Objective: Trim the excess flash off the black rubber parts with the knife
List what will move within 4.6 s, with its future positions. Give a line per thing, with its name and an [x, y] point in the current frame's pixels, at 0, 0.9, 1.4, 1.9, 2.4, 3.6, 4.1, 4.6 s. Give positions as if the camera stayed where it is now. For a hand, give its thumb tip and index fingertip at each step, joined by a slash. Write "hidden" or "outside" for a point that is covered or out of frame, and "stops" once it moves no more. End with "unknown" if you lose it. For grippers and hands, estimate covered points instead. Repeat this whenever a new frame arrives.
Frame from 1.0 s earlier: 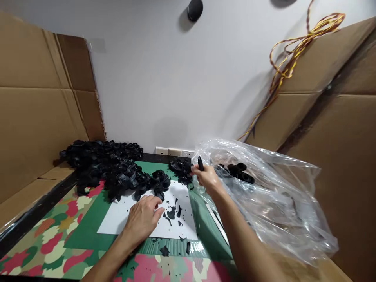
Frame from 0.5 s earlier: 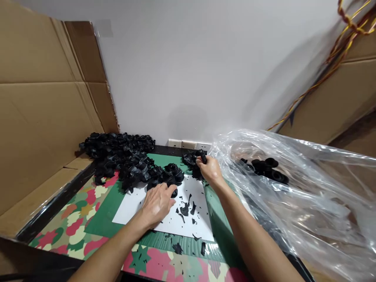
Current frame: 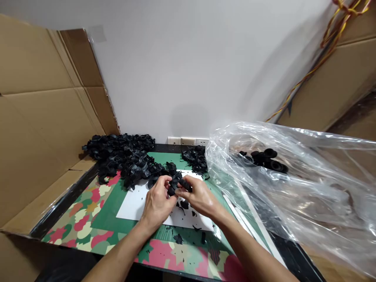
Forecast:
black-handled trimming knife: [186, 185] [188, 190] [178, 183] [189, 159] [191, 181] [193, 179] [183, 187] [171, 188]
round ribbed black rubber part: [173, 188] [173, 190] [170, 185] [169, 189] [165, 188] [164, 190] [166, 194] [166, 196]
left hand: [171, 195]/[171, 181] [177, 198]/[168, 195] [177, 188]/[170, 200] [168, 187]/[162, 199] [160, 182]/[163, 191] [163, 188]/[162, 194] [171, 198]/[167, 201] [167, 202]/[169, 203]
right hand: [179, 189]/[181, 191] [182, 192]/[186, 197] [177, 188]/[175, 191] [185, 162]/[183, 162] [185, 183]/[185, 186] [186, 180]/[184, 183] [174, 194]/[174, 197] [172, 194]/[171, 197]

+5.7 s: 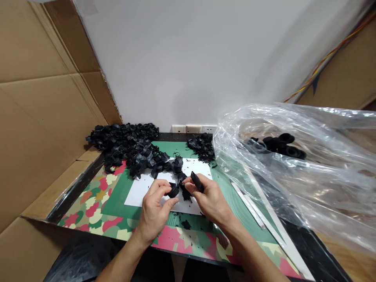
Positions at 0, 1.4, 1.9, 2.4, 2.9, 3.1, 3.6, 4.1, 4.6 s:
black-handled trimming knife: [197, 183] [181, 208] [226, 172] [200, 180] [201, 182] [193, 190] [184, 192] [174, 199] [206, 183]
round ribbed black rubber part: [173, 190] [175, 198] [169, 194] [168, 194] [170, 194] stops
left hand: [176, 198]/[177, 194] [179, 191]/[173, 189] [167, 192]/[164, 192] [164, 188]/[166, 189] [166, 189]/[167, 188] [170, 190]/[168, 188] [171, 191]/[167, 184] [170, 198]/[171, 184] [170, 190]/[164, 184]
right hand: [186, 182]/[184, 185] [187, 200]/[182, 204] [214, 176]/[212, 178] [196, 180]/[199, 186] [192, 182]/[196, 191] [183, 190]/[185, 199] [177, 193]/[185, 204] [183, 200]/[178, 203] [193, 187]/[194, 192]

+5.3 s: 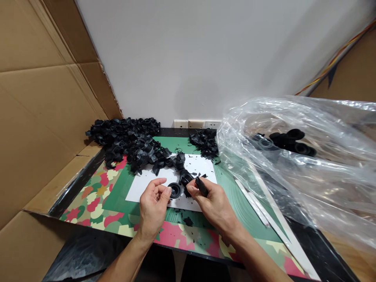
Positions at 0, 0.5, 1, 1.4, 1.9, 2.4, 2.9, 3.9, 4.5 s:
black-handled trimming knife: [201, 186] [197, 184] [194, 185] [194, 186] [195, 184] [192, 189] [193, 189] [196, 183] [193, 184]
left hand: [171, 187]/[166, 182] [171, 187]/[168, 183] [169, 188]/[167, 184] [171, 186]/[170, 185] [181, 201]/[176, 184] [174, 190]/[169, 186] [176, 196]/[172, 182] [172, 192]/[168, 181] [170, 190]/[167, 182]
right hand: [190, 185]/[193, 196] [186, 188]/[186, 194] [184, 190]/[184, 194] [183, 188]/[184, 194] [182, 190]/[182, 194] [177, 196]/[179, 194] [178, 194]/[179, 196] [178, 186]/[183, 193] [174, 187]/[179, 195]

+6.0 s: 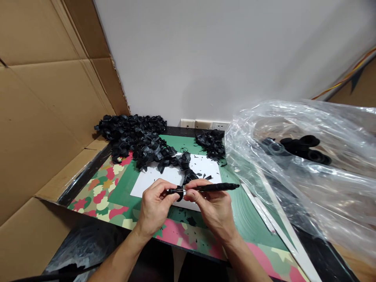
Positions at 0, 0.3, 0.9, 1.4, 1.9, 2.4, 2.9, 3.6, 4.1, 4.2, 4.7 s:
black-handled trimming knife: [211, 187] [211, 187] [218, 182] [187, 190] [200, 181] [201, 182] [198, 182] [225, 185] [215, 187] [215, 187] [214, 182]
left hand: [177, 193]/[178, 190] [177, 193]/[180, 191] [175, 191]/[174, 187] [174, 178]/[174, 183] [181, 196]/[182, 184] [177, 191]/[173, 183] [173, 191]/[175, 187] [171, 190]/[176, 187] [171, 191]/[177, 189] [171, 191]/[178, 189] [172, 193]/[181, 192]
right hand: [187, 189]/[188, 189] [186, 188]/[188, 189] [199, 181]/[196, 186] [184, 192]/[183, 196] [184, 187]/[189, 195] [183, 188]/[187, 196] [181, 188]/[183, 195] [205, 184]/[193, 184] [189, 187]/[187, 188] [189, 186]/[187, 188] [190, 183]/[187, 192]

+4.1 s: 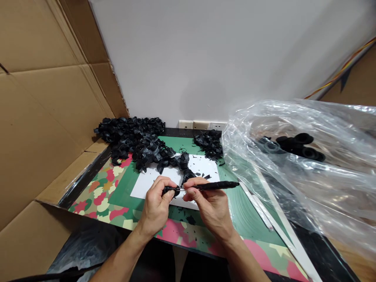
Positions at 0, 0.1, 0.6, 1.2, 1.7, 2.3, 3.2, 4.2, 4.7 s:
black-handled trimming knife: [213, 186] [213, 186] [212, 180] [216, 183] [217, 183] [198, 184] [205, 185] [201, 188] [220, 189]
right hand: [187, 186]/[186, 187] [188, 185]/[186, 187] [188, 183]/[186, 191] [198, 184]/[192, 187] [197, 183]/[192, 185] [181, 190]/[182, 199] [187, 187]/[187, 194] [185, 198]/[184, 208] [198, 186]/[194, 190]

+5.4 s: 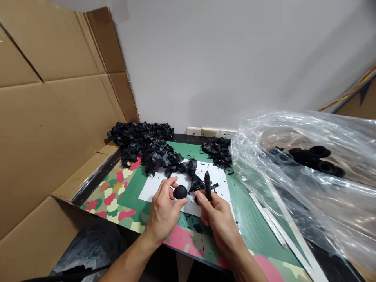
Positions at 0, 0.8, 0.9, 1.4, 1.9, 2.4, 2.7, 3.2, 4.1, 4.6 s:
black-handled trimming knife: [208, 186] [219, 189] [219, 188] [201, 187] [196, 189] [234, 180] [250, 190] [234, 202] [231, 201] [231, 211]
round ribbed black rubber part: [180, 192] [180, 186] [182, 187] [189, 192] [188, 193] [187, 195] [187, 196] [190, 198] [191, 199] [192, 201]
left hand: [183, 198]/[178, 179] [180, 183]/[182, 180] [183, 184]/[184, 180] [189, 189]/[189, 185] [188, 192]/[194, 191] [186, 187]/[187, 187] [187, 188]/[187, 190] [190, 191]/[188, 192] [189, 192]/[189, 193] [193, 195]/[193, 195]
right hand: [197, 191]/[195, 197] [203, 190]/[201, 191] [203, 190]/[201, 191] [194, 188]/[192, 196] [196, 192]/[196, 200] [219, 178]/[213, 182] [231, 181]/[214, 189] [207, 195]/[206, 193] [203, 195]/[202, 194] [202, 200]/[199, 200]

